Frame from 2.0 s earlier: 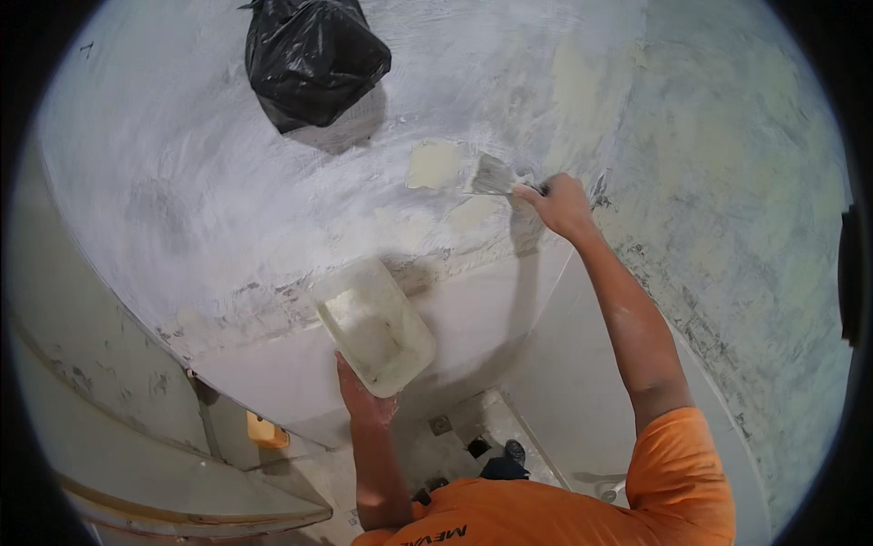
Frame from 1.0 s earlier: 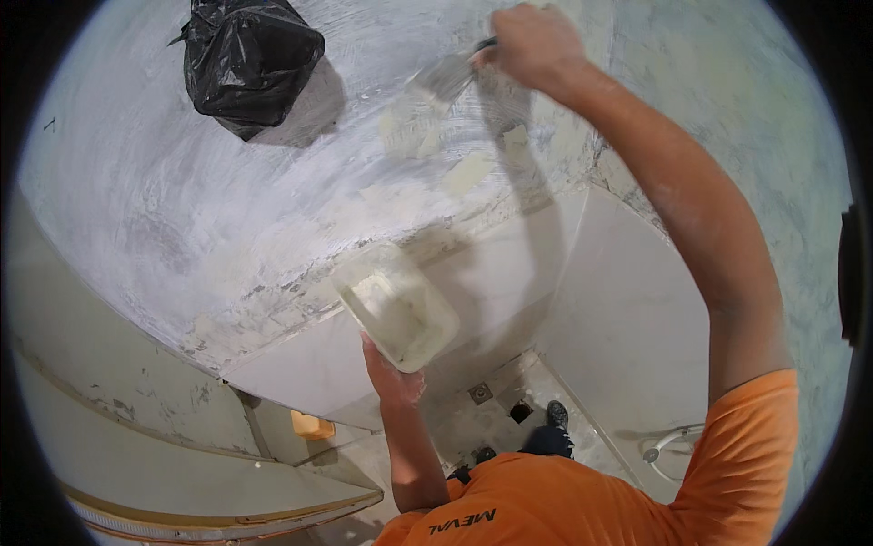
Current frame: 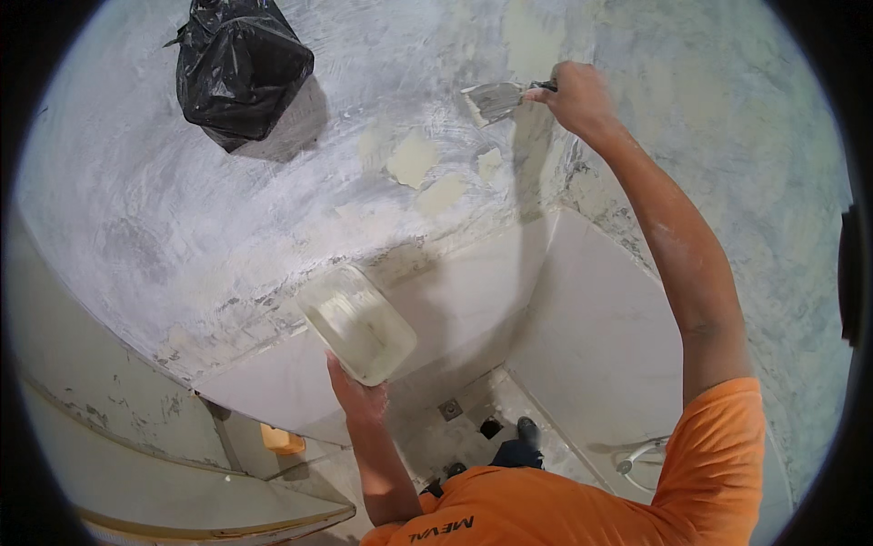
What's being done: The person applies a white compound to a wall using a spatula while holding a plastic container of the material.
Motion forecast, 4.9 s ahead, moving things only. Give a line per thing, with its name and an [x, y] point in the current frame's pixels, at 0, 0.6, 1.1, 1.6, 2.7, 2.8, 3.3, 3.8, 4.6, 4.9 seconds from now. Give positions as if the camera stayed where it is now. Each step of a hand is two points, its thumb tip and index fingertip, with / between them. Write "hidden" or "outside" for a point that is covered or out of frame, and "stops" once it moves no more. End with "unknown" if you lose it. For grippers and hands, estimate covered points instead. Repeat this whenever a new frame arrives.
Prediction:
metal putty knife with black and red handle: [505, 98] [402, 193] [497, 121] [425, 163] [510, 201] [507, 185] [498, 212] [496, 211] [543, 234] [441, 308]
translucent plastic container of compound: [356, 324] [359, 331] [345, 331] [358, 329] [351, 325] [352, 327] [337, 329] [350, 322] [370, 331] [330, 358]
left hand: [325, 349]/[345, 325] [325, 357]/[343, 334] [316, 361]/[334, 335] [328, 357]/[350, 333] [318, 351]/[336, 327] [318, 354]/[336, 331] [306, 357]/[321, 332] [328, 350]/[336, 329] [334, 356]/[353, 335] [300, 391]/[320, 362]
right hand: [530, 95]/[564, 93] [442, 181]/[447, 176] [519, 120]/[559, 129] [446, 171]/[488, 179] [524, 219]/[530, 253] [520, 207]/[527, 243] [509, 228]/[517, 257] [505, 225]/[499, 252] [548, 253]/[544, 279] [469, 319]/[473, 346]

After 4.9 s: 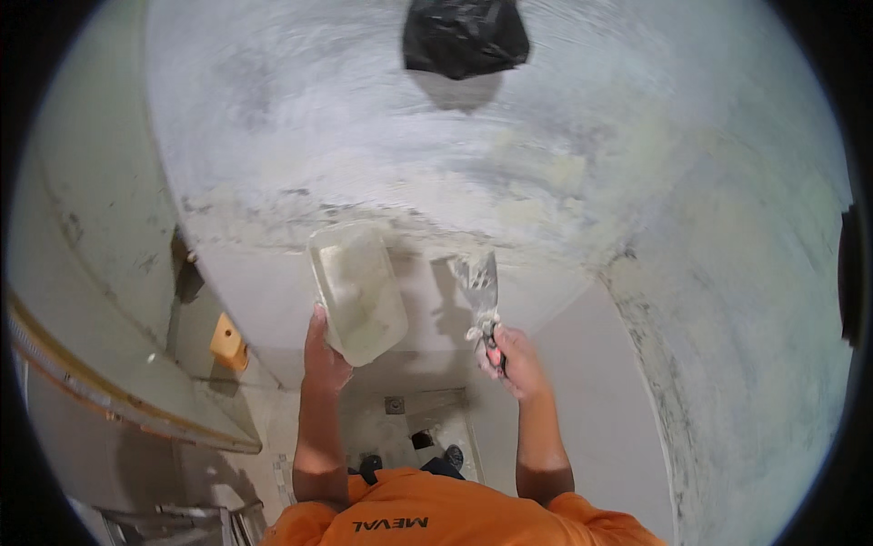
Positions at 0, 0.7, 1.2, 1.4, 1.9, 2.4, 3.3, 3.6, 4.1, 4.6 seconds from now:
metal putty knife with black and red handle: [482, 302] [373, 375] [383, 385] [400, 391] [463, 333] [511, 189] [599, 142] [522, 129] [615, 149] [503, 122]
translucent plastic container of compound: [357, 293] [314, 324] [333, 328] [333, 316] [361, 290] [371, 279] [342, 279] [355, 281] [344, 292] [363, 284]
left hand: [314, 307]/[345, 292] [271, 332]/[287, 315] [304, 325]/[309, 310] [295, 313]/[316, 296] [314, 292]/[347, 277] [323, 283]/[361, 261] [299, 289]/[330, 266] [316, 292]/[339, 269] [298, 302]/[330, 283] [320, 290]/[349, 272]
right hand: [501, 322]/[489, 348] [407, 406]/[398, 376] [418, 413]/[406, 388] [442, 400]/[433, 387] [498, 347]/[475, 361] [535, 211]/[547, 214] [616, 161]/[645, 179] [547, 139]/[585, 152] [628, 163]/[655, 186] [532, 137]/[566, 147]

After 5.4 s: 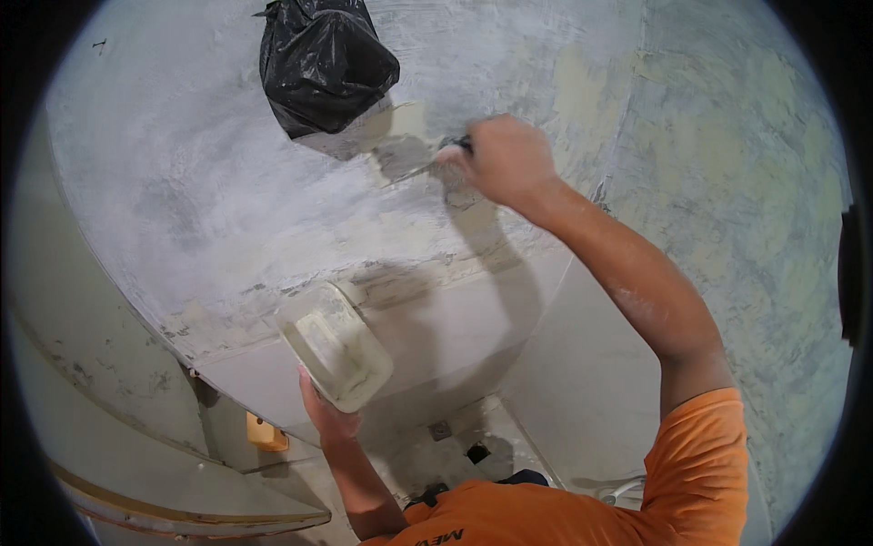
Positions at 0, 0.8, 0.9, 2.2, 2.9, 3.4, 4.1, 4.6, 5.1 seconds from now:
metal putty knife with black and red handle: [426, 165] [494, 132] [519, 131] [384, 168] [438, 217] [483, 269] [479, 293] [452, 275] [450, 270]
translucent plastic container of compound: [334, 347] [347, 346] [353, 346] [321, 351] [328, 360] [331, 358] [324, 350] [322, 361] [321, 365]
left hand: [344, 370]/[319, 344] [328, 368]/[330, 344] [327, 371]/[332, 346] [287, 375]/[303, 347] [292, 385]/[310, 356] [293, 375]/[315, 351] [319, 374]/[308, 349] [306, 385]/[300, 358] [312, 387]/[299, 362]
right hand: [446, 157]/[487, 154] [514, 134]/[549, 155] [537, 138]/[569, 164] [397, 173]/[407, 219] [445, 238]/[459, 273] [484, 286]/[495, 319] [485, 309]/[486, 344] [459, 289]/[470, 319] [470, 282]/[501, 296]

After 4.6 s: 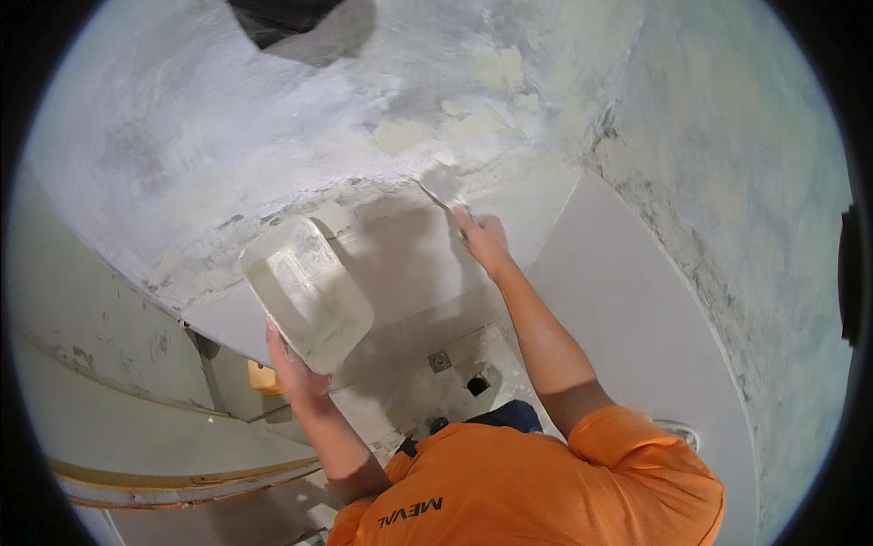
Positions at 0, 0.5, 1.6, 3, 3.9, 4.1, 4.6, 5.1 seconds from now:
metal putty knife with black and red handle: [447, 194] [445, 187] [450, 197] [330, 180] [492, 195] [456, 173] [480, 217] [521, 203]
translucent plastic container of compound: [307, 293] [306, 298] [324, 288] [276, 339] [314, 307] [307, 301] [326, 301] [318, 317]
left hand: [291, 321]/[285, 293] [298, 324]/[284, 298] [284, 310]/[307, 283] [240, 371]/[256, 338] [280, 331]/[296, 307] [268, 325]/[286, 301] [287, 322]/[306, 300] [280, 349]/[293, 319]
right hand: [455, 208]/[467, 241] [467, 200]/[501, 215] [470, 227]/[487, 221] [355, 202]/[381, 215] [510, 217]/[525, 242] [476, 189]/[496, 208] [491, 231]/[505, 250] [529, 223]/[541, 243]

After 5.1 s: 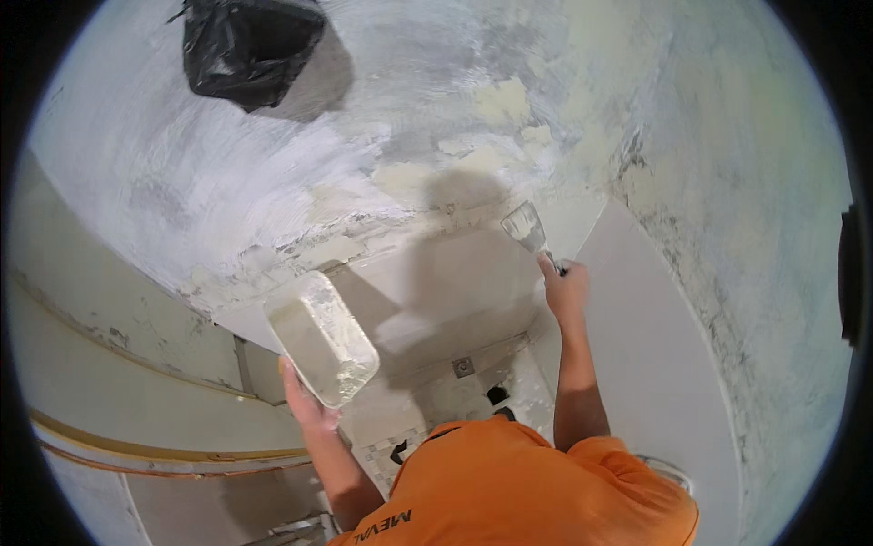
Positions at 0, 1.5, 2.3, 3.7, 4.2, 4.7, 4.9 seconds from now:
metal putty knife with black and red handle: [531, 236] [480, 231] [463, 194] [344, 266] [428, 321] [439, 339] [437, 342]
translucent plastic container of compound: [322, 339] [282, 324] [315, 320] [278, 319] [348, 307] [385, 297] [387, 297]
left hand: [286, 365]/[301, 339] [253, 341]/[272, 319] [280, 328]/[303, 312] [246, 330]/[267, 310] [308, 308]/[340, 298] [340, 296]/[378, 285] [341, 295]/[379, 285]
right hand: [536, 257]/[548, 278] [489, 252]/[474, 275] [475, 212]/[453, 241] [347, 286]/[345, 319] [450, 340]/[414, 377] [453, 355]/[429, 385] [447, 363]/[425, 390]

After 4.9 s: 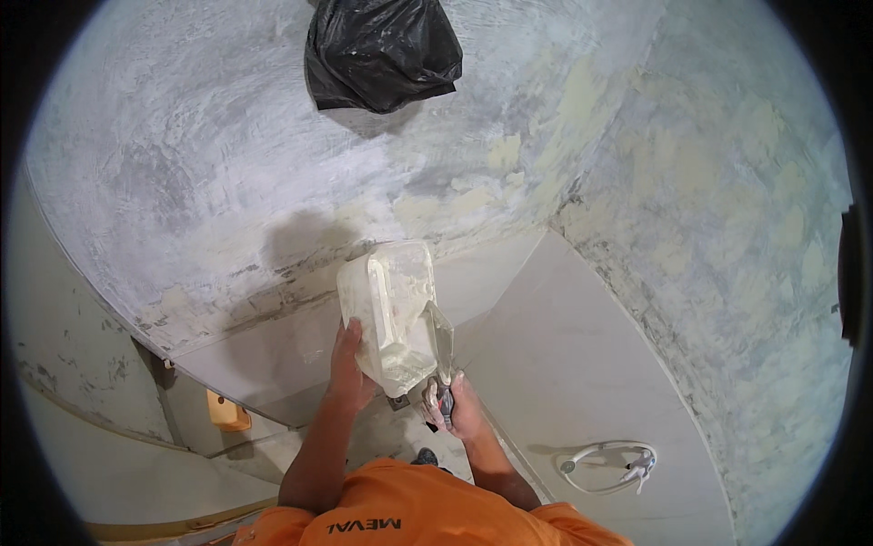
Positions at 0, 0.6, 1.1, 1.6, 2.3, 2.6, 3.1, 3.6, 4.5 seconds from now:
metal putty knife with black and red handle: [443, 355] [423, 362] [436, 381] [430, 360] [441, 326] [484, 311] [468, 326] [450, 339] [459, 344]
translucent plastic container of compound: [389, 318] [373, 324] [391, 344] [371, 322] [397, 345] [390, 332] [390, 321] stops
left hand: [347, 318]/[373, 308] [337, 328]/[347, 315] [360, 355]/[350, 323] [364, 344]/[342, 310] [373, 352]/[362, 328] [348, 339]/[368, 325] [344, 325]/[366, 316] [364, 335]/[359, 317] [374, 344]/[356, 306]
right hand: [459, 371]/[435, 402] [437, 374]/[426, 406] [436, 352]/[428, 384] [439, 389]/[438, 403] [449, 356]/[449, 376] [480, 350]/[476, 356] [471, 366]/[466, 368] [459, 369]/[457, 379] [464, 387]/[473, 374]

